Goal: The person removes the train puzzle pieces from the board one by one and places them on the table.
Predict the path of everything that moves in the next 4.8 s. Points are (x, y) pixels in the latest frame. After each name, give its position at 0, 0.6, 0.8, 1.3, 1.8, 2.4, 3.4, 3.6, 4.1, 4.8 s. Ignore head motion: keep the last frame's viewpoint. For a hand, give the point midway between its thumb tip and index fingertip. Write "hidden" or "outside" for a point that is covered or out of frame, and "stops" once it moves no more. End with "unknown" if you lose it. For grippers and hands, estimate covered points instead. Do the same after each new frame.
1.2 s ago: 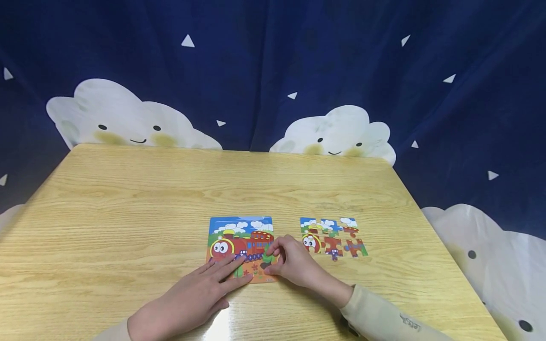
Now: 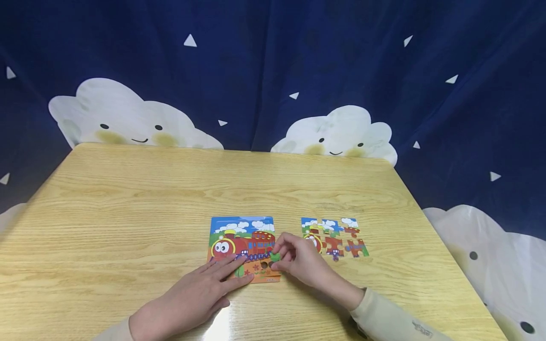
corner puzzle piece with green tree: (269, 266) (314, 271) (329, 274) (362, 274) (366, 272) stops
left hand: (244, 288) (243, 287) (243, 287) (243, 287) (243, 287) (243, 288) (230, 294) stops
right hand: (275, 262) (319, 267) (333, 268) (363, 271) (369, 270) (369, 269) (277, 253) (265, 257) (259, 257) (254, 259)

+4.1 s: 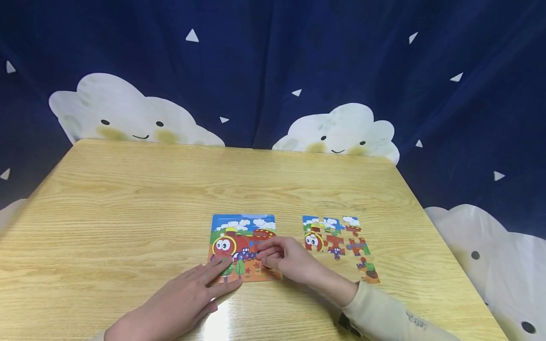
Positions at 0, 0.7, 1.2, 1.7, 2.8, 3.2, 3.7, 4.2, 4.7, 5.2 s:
edge puzzle piece with train wheels and cactus: (245, 267) (245, 265) (245, 264) (252, 263) (317, 265) (336, 267) (337, 268) stops
right hand: (261, 254) (255, 257) (250, 260) (257, 259) (321, 260) (340, 261) (344, 264) (344, 265) (323, 256) (271, 250)

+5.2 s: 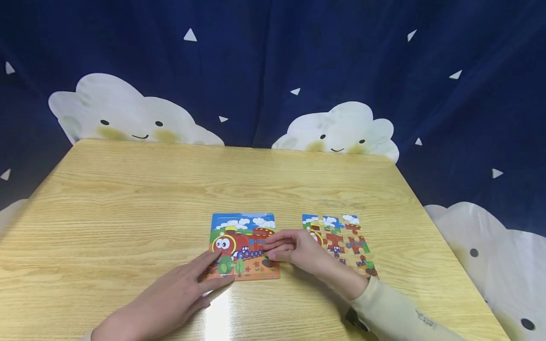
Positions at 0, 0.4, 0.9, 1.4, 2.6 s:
corner puzzle piece with green bush: (222, 267) (222, 267) (222, 267) (220, 266) (251, 263)
right hand: (270, 248) (245, 248) (236, 248) (229, 253) (249, 257)

